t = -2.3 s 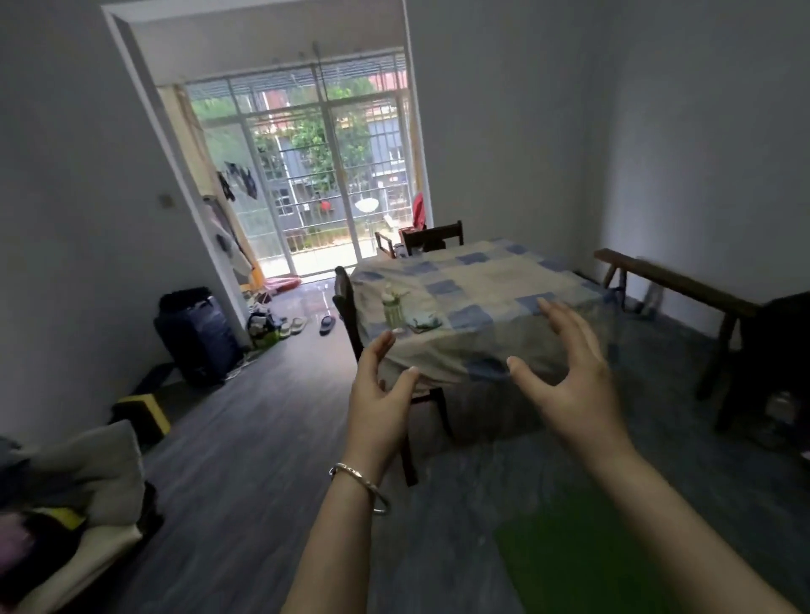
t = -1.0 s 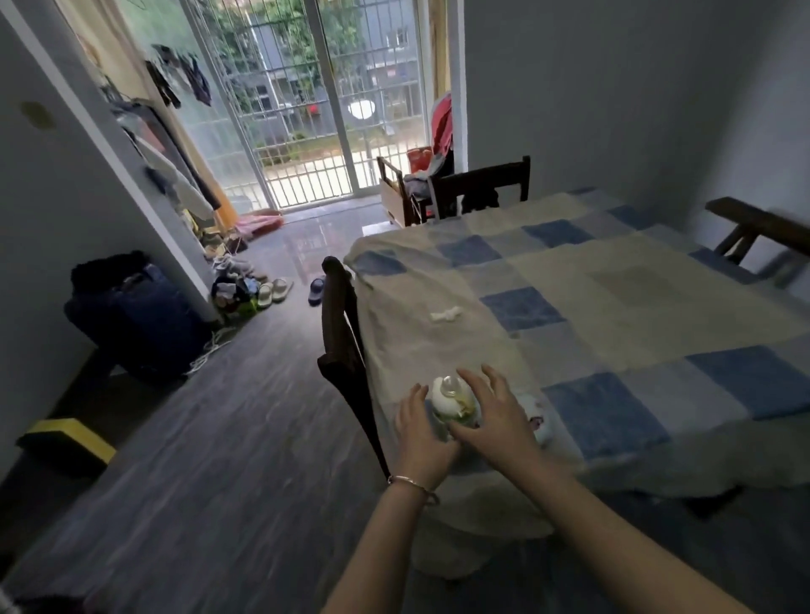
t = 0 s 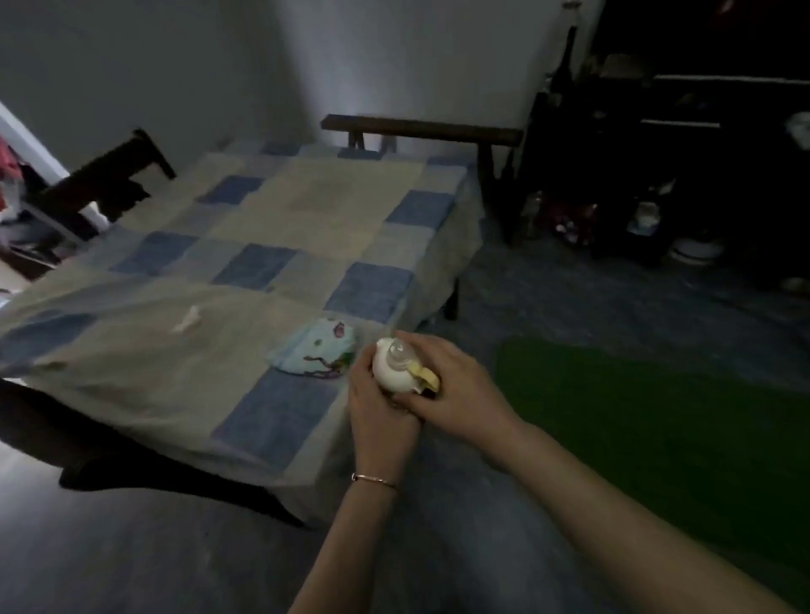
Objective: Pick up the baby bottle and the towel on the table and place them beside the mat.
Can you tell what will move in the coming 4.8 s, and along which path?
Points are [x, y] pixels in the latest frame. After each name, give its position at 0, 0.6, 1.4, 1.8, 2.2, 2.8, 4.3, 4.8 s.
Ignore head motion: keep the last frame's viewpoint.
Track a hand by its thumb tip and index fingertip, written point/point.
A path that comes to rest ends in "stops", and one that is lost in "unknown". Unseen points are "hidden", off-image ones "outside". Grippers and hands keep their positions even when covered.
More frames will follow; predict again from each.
baby bottle with white lid: [400, 368] [621, 480] [524, 498] stops
light blue patterned towel: [316, 348] [316, 348] [316, 348] [316, 348] [316, 348] [316, 348] [341, 324] [635, 390]
left hand: [414, 388]/[381, 345] [654, 503]/[627, 453] [527, 511]/[524, 482] [525, 509]/[523, 479] [546, 494]/[522, 458] [575, 380]/[532, 344] [353, 338]/[329, 334] [623, 415]/[632, 388]
right hand: [393, 398]/[399, 332] [633, 500]/[636, 455] [527, 504]/[531, 484] [526, 505]/[536, 483] [543, 484]/[563, 458] [603, 377]/[613, 333] [349, 324]/[345, 304] [656, 399]/[669, 374]

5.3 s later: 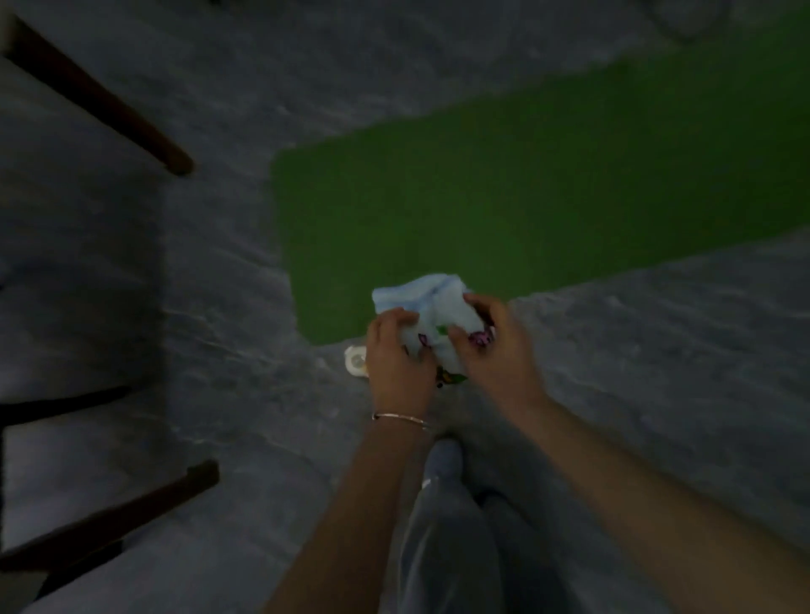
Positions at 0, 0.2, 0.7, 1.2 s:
light blue patterned towel: [432, 322] [437, 324] [423, 342] [422, 349]
left hand: [419, 352]/[414, 322] [427, 349]/[429, 330] [417, 361]/[420, 352] [434, 371]/[420, 358]
right hand: [454, 330]/[464, 300] [458, 332]/[463, 311] [435, 348]/[439, 333] [438, 353]/[448, 332]

